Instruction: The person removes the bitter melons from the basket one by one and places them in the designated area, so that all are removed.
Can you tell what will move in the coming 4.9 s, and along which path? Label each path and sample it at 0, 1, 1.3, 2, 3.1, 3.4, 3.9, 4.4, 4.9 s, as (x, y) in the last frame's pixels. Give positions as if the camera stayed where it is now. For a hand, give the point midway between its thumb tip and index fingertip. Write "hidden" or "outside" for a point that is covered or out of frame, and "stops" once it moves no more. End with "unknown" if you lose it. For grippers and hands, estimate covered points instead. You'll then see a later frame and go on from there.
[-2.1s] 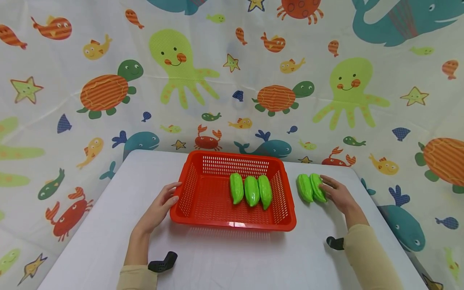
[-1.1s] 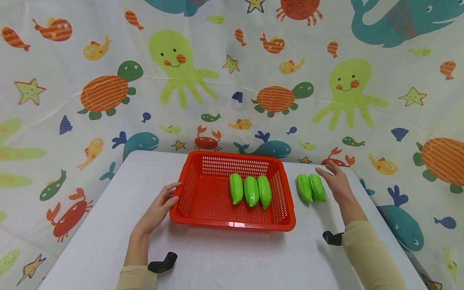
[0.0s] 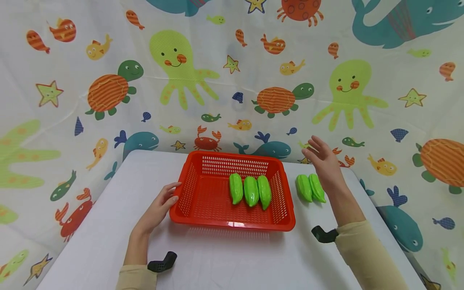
right hand: (305, 142) (285, 128) (277, 128) (255, 137) (241, 148) (239, 153) (235, 165) (233, 170) (231, 173)

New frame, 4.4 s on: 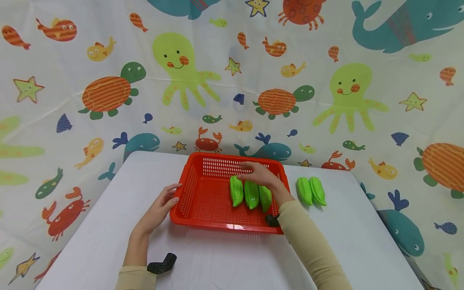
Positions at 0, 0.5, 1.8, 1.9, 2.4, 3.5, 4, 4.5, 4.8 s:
green bitter melon: (236, 191) (236, 191) (234, 194) (233, 195) (231, 195) (231, 193) (230, 192) (230, 186) (230, 181)
right hand: (233, 171) (232, 174) (226, 188) (225, 190) (222, 192) (220, 194) (219, 192) (219, 185) (220, 180)

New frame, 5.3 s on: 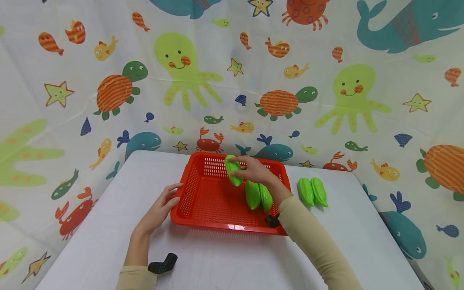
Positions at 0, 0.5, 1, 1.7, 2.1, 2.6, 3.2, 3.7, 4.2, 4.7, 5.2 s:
green bitter melon: (233, 171) (248, 151) (275, 154) (316, 170) (330, 179) (336, 186) (337, 193) (332, 196) (330, 194) stops
right hand: (225, 168) (244, 145) (272, 148) (315, 164) (330, 173) (335, 180) (334, 187) (329, 191) (327, 189) unknown

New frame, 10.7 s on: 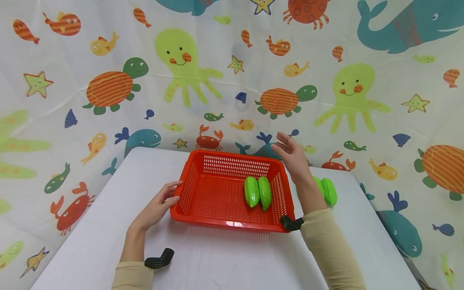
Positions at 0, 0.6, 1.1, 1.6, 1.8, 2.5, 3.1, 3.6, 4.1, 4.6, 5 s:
right hand: (271, 139) (265, 141) (263, 143) (259, 145) (258, 147) (249, 161) (246, 170) (246, 177) (245, 179) (240, 179) (239, 179)

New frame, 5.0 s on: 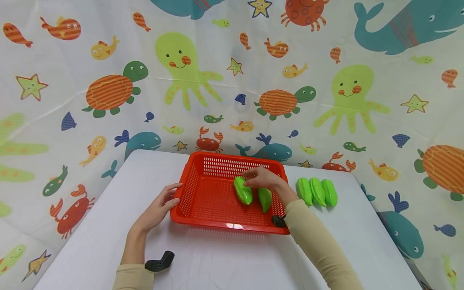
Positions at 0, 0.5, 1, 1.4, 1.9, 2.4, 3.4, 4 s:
green bitter melon: (243, 190) (242, 193) (242, 193) (242, 192) (242, 190) (239, 183) (252, 162) (275, 157)
right hand: (238, 181) (236, 185) (234, 190) (232, 189) (232, 187) (231, 180) (248, 157) (274, 150)

